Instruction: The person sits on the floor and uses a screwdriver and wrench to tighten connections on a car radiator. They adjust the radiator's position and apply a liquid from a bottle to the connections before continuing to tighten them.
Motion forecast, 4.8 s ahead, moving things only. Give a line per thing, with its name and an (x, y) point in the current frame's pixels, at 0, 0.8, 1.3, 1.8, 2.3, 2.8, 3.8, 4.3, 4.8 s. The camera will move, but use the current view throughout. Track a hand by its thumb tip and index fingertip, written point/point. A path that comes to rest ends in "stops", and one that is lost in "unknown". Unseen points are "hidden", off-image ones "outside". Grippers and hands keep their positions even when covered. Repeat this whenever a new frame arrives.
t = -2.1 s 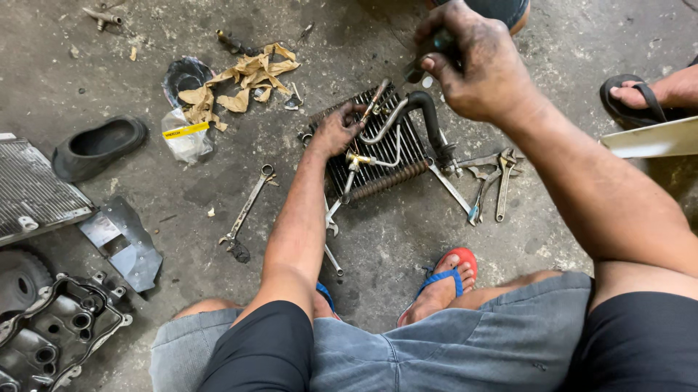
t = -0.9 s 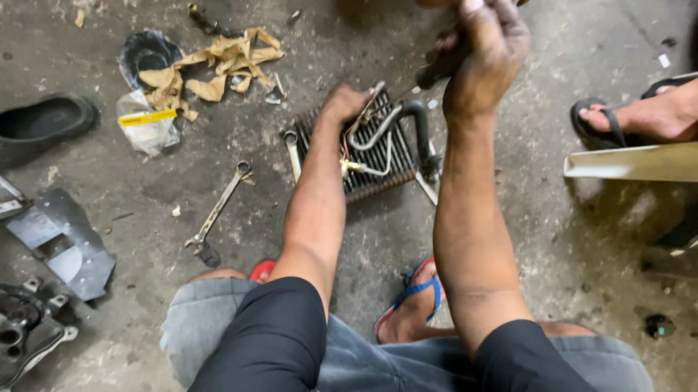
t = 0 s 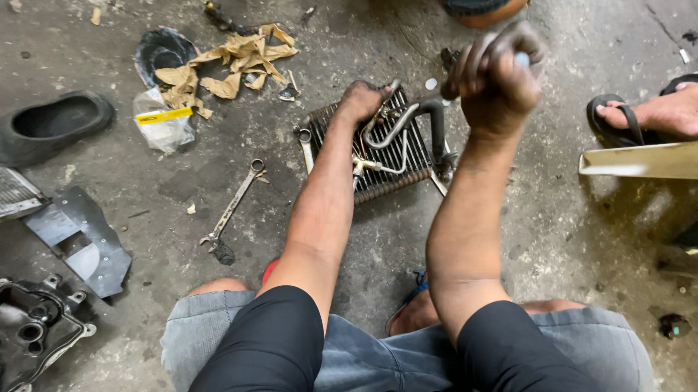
dark green-handled screwdriver: (454, 85) (465, 80) (461, 85) (473, 84) (476, 92) (477, 101) (491, 94) (490, 89) (506, 91)
right hand: (513, 57)/(495, 61) (553, 37)/(527, 25) (526, 30)/(506, 23) (539, 28)/(513, 18) (543, 40)/(521, 13) (559, 64)/(525, 59) (558, 46)/(528, 54) (535, 38)/(517, 46) (579, 45)/(552, 52)

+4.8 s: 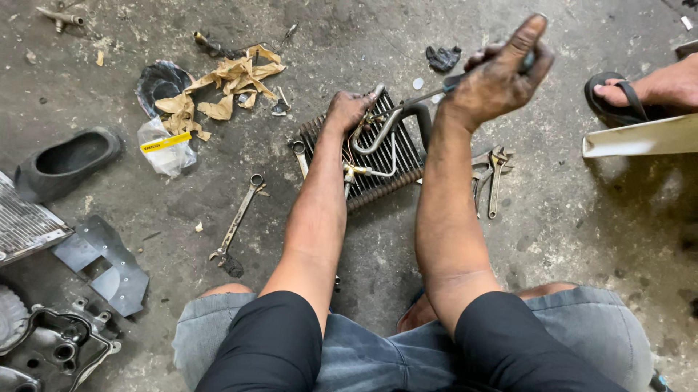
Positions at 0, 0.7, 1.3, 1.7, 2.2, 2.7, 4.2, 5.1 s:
small finned radiator core with pipes: (366, 152) (368, 155) (369, 159) (368, 160) (421, 104) (436, 103) (351, 68) (367, 101)
dark green-handled screwdriver: (452, 85) (486, 114) (533, 326) (533, 326) (533, 326) (533, 326) hidden hidden
clear plastic bag with yellow label: (167, 148) (167, 148) (167, 148) (167, 148) (167, 148) (167, 148) (167, 148) (139, 239)
left hand: (370, 100)/(371, 108) (375, 111)/(370, 108) (377, 114)/(368, 111) (377, 111)/(359, 105) (352, 77)/(358, 72) (367, 72)/(356, 65) (312, 38)/(282, 11) (209, 218)/(193, 205)
right hand: (532, 31)/(510, 41) (439, 60)/(447, 64) (466, 187)/(472, 178) (440, 182)/(440, 171) (478, 57)/(495, 42) (471, 49)/(484, 45) (369, 107)/(373, 46) (383, 121)/(385, 58)

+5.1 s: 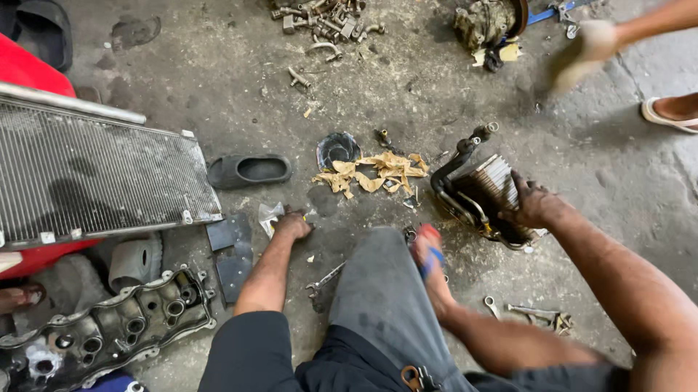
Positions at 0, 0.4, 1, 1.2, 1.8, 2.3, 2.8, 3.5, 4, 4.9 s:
small finned radiator core with pipes: (489, 196) (479, 185) (452, 62) (440, 67) (435, 83) (432, 84) stops
metal toolbox of bolts and fittings: hidden outside outside outside outside outside outside outside (303, 11) (293, 48)
clear plastic bag with yellow label: (273, 219) (295, 229) (295, 229) (295, 229) (295, 229) hidden hidden hidden hidden hidden
left hand: (312, 227)/(302, 212) (311, 197)/(298, 180) (278, 129)/(258, 115) (283, 130)/(265, 120) (220, 80)/(205, 73) (286, 76)/(269, 75) (299, 90)/(300, 79) (321, 70)/(316, 55) (313, 64)/(298, 43) (297, 91)/(297, 92)
right hand: (497, 216)/(516, 172) (471, 176)/(501, 134) (435, 64)/(448, 13) (424, 71)/(438, 25) (415, 89)/(429, 46) (414, 87)/(427, 46) (414, 92)/(422, 52) (416, 95)/(425, 55) (418, 97)/(427, 59) (419, 94)/(429, 53)

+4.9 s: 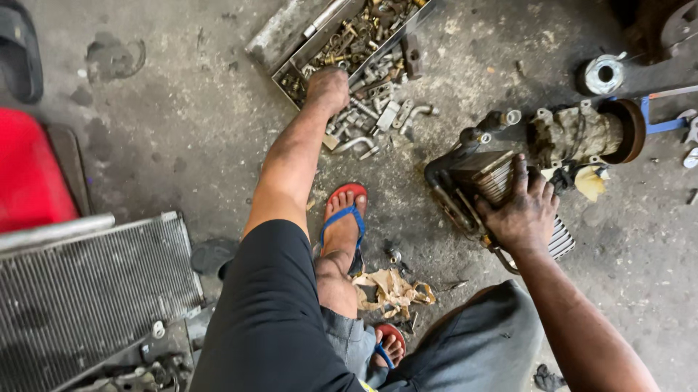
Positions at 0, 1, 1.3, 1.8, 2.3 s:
metal toolbox of bolts and fittings: (347, 41) (346, 72) (353, 70) stops
left hand: (336, 92)/(336, 93) (334, 90)/(333, 85) (381, 99)/(382, 91) (418, 136)/(414, 141) (417, 139)/(420, 145)

